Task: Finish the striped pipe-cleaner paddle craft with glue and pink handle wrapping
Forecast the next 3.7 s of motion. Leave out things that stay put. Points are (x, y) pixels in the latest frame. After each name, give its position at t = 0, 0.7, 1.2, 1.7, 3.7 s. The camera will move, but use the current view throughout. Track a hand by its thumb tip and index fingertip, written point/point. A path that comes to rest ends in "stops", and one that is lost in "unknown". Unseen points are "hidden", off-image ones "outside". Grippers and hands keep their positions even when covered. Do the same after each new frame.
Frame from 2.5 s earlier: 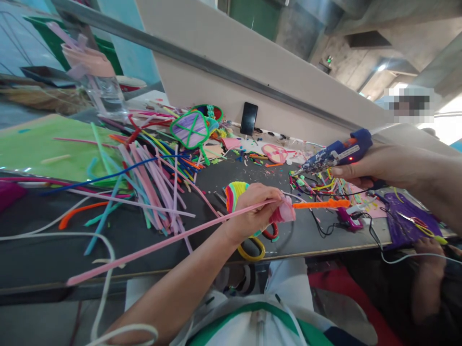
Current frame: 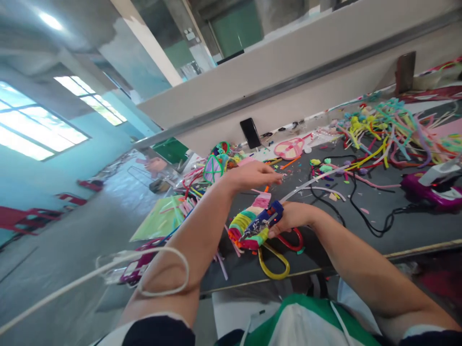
blue hot glue gun: (264, 220) (263, 220) (261, 218) (267, 208) (289, 185)
left hand: (282, 180)/(279, 187) (291, 196)/(282, 197) (287, 196)/(279, 197) (296, 189)/(293, 190) (235, 194)/(242, 190)
right hand: (269, 239)/(273, 234) (265, 238)/(269, 231) (263, 236)/(268, 227) (265, 224)/(267, 217) (272, 197)/(278, 201)

